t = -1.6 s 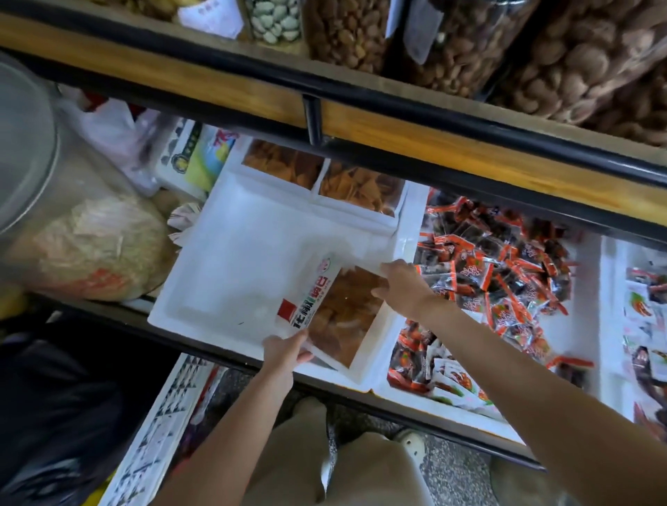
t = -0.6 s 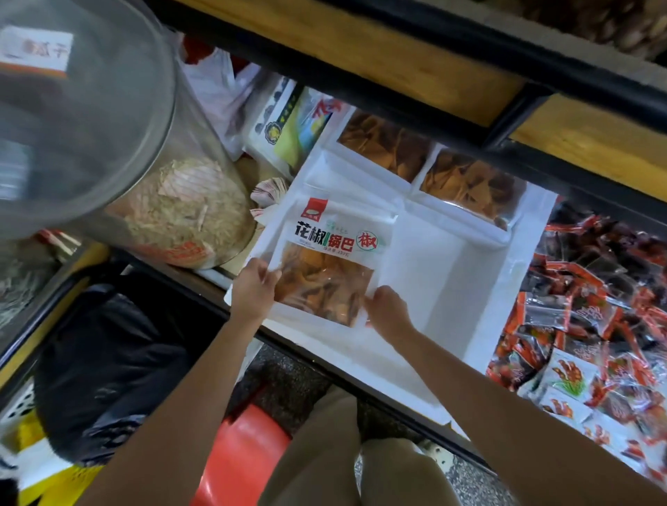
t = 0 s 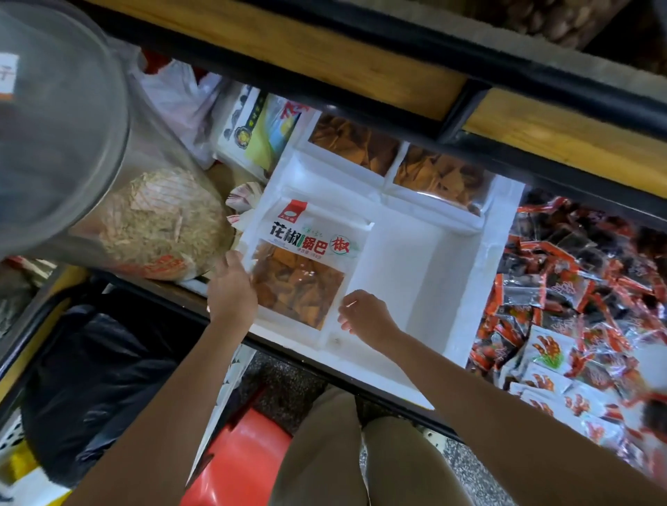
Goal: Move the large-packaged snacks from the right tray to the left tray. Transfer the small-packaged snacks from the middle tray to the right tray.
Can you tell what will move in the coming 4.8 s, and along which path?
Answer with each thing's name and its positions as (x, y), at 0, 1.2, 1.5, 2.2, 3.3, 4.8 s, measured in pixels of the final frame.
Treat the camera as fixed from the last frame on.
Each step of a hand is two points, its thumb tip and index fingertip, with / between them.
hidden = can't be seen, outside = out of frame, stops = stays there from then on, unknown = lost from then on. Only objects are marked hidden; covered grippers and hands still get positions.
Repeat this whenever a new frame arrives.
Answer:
large white bag of rice crisps: (304, 267) hidden hidden hidden (302, 254) (302, 254)
large white bag of rice crisps: hidden outside outside outside (419, 328) (411, 331)
left hand: (244, 280)/(237, 258) outside outside outside (376, 357)/(362, 349) (546, 432)/(552, 428)
right hand: (346, 306)/(343, 308) outside outside outside (479, 323)/(477, 299) outside

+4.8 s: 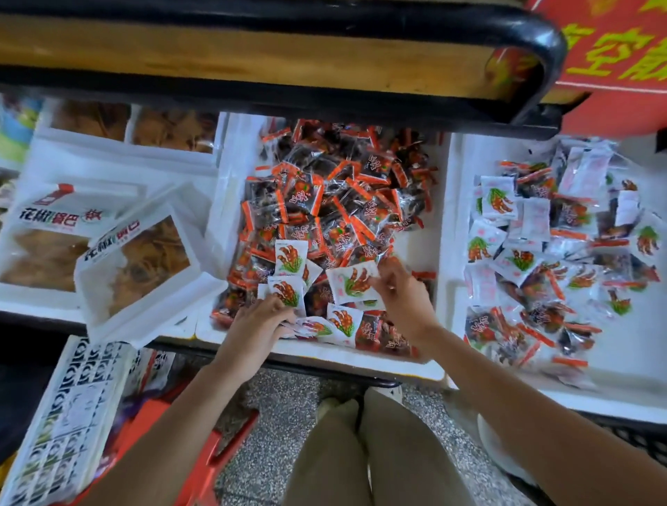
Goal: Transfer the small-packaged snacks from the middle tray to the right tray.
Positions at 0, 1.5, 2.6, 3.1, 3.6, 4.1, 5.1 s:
bunch of small white snack packets: (287, 295) (549, 169) hidden hidden hidden hidden hidden
bunch of small white snack packets: (354, 284) (602, 184) hidden hidden hidden hidden hidden
bunch of small white snack packets: hidden hidden (309, 259) (289, 274) (295, 281) (492, 295) hidden
bunch of small white snack packets: hidden hidden (327, 318) (346, 289) (368, 291) (553, 295) hidden
left hand: (286, 328)/(290, 323) (538, 179)/(529, 162) (311, 263)/(294, 255) (279, 263)/(278, 274) (295, 328)/(291, 308) (492, 278)/(496, 280) (361, 297)/(364, 277)
right hand: (374, 276)/(382, 280) (609, 188)/(616, 182) (316, 314)/(317, 286) (344, 286)/(351, 278) (369, 285)/(378, 277) (555, 286)/(560, 286) (441, 298)/(429, 275)

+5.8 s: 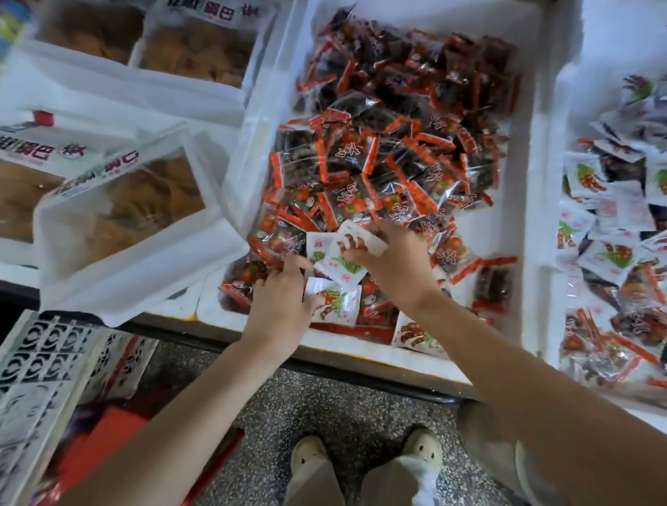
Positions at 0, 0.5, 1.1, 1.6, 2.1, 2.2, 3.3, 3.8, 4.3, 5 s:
bunch of small white snack packets: (331, 300) (335, 272) (416, 279) (657, 251) outside outside hidden hidden hidden hidden
bunch of small white snack packets: (352, 250) (439, 324) (469, 324) outside outside outside hidden hidden hidden hidden
bunch of red-edged dark snack packets: hidden hidden hidden hidden hidden hidden (647, 168) (632, 191) (605, 188) (542, 188)
red-edged dark snack packet: hidden hidden hidden hidden hidden hidden hidden hidden (651, 182) outside
left hand: (323, 283)/(311, 258) (333, 259)/(332, 251) (404, 268)/(397, 266) (643, 226)/(620, 226) outside (663, 173)/(666, 144) (664, 185)/(642, 155) (657, 174)/(653, 185) (631, 196)/(615, 184) (571, 183)/(543, 179)
right hand: (352, 246)/(365, 231) (432, 333)/(428, 291) (464, 326)/(468, 296) outside outside outside outside outside (661, 185)/(651, 169) outside

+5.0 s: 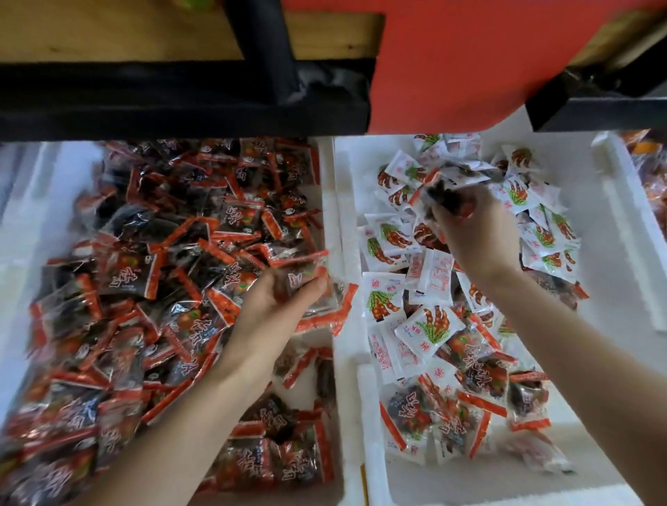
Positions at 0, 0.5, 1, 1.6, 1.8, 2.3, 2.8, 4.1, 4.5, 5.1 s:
bunch of red-edged dark snack packets: (307, 287) (133, 362) outside outside outside (24, 438) (126, 345) hidden hidden hidden
red-edged dark snack packet: (443, 196) (198, 322) hidden hidden hidden hidden hidden hidden hidden hidden
bunch of red-edged dark snack packets: hidden hidden hidden hidden hidden hidden hidden (478, 382) (488, 367) (498, 372)
left hand: (326, 281)/(315, 271) (153, 342)/(171, 343) outside outside outside (43, 407)/(61, 406) (124, 331)/(114, 300) (487, 383)/(476, 362) (491, 352)/(475, 348) (519, 374)/(490, 346)
right hand: (425, 200)/(432, 210) (198, 361)/(179, 318) (175, 337)/(136, 301) (154, 489)/(96, 450) (179, 383)/(133, 361) (61, 427)/(98, 401) (218, 317)/(214, 293) (524, 363)/(526, 354) (541, 338)/(551, 339) (544, 412)/(525, 377)

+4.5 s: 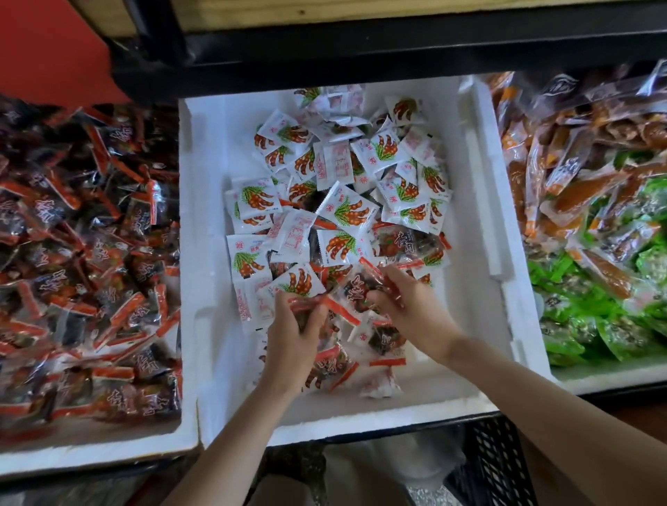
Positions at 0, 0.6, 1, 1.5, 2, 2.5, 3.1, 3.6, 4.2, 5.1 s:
bunch of red-edged dark snack packets: (321, 315) (323, 318) (353, 337) (303, 362) (222, 395) outside hidden hidden hidden hidden
bunch of red-edged dark snack packets: hidden hidden hidden hidden hidden hidden hidden (320, 341) (261, 322) (316, 320)
left hand: (323, 302)/(313, 299) (337, 320)/(322, 297) (339, 321)/(340, 310) (308, 345)/(304, 327) (184, 364)/(227, 350) outside (189, 379)/(201, 356) (326, 356)/(321, 330) (267, 312)/(262, 308) (330, 323)/(314, 300)
right hand: (368, 288)/(375, 288) (386, 351)/(381, 323) (376, 326)/(370, 315) (313, 356)/(303, 327) (225, 385)/(230, 348) (102, 327)/(98, 308) (321, 364)/(330, 329) (347, 318)/(362, 296) (379, 292)/(374, 296) (393, 250)/(436, 232)

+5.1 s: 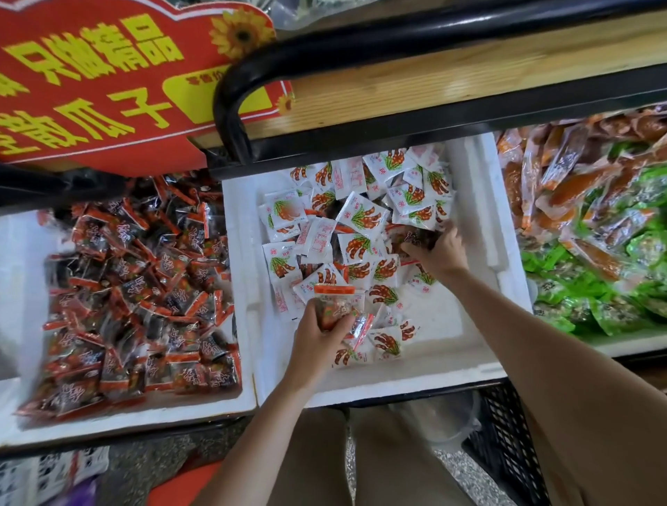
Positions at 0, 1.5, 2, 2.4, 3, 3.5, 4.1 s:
bunch of red-edged dark snack packets: (342, 311) (117, 344) hidden hidden hidden hidden hidden
red-edged dark snack packets: (415, 239) (154, 316) hidden hidden hidden hidden hidden
left hand: (353, 313)/(339, 295) (124, 344)/(105, 330) (136, 316)/(130, 281) (303, 264)/(300, 226) (322, 266)/(335, 238) (346, 266)/(331, 237) (359, 303)/(367, 293)
right hand: (404, 248)/(442, 229) (164, 318)/(166, 331) (220, 309)/(211, 288) (333, 265)/(340, 208) (391, 249)/(374, 231) (380, 241)/(374, 207) (403, 233)/(388, 214)

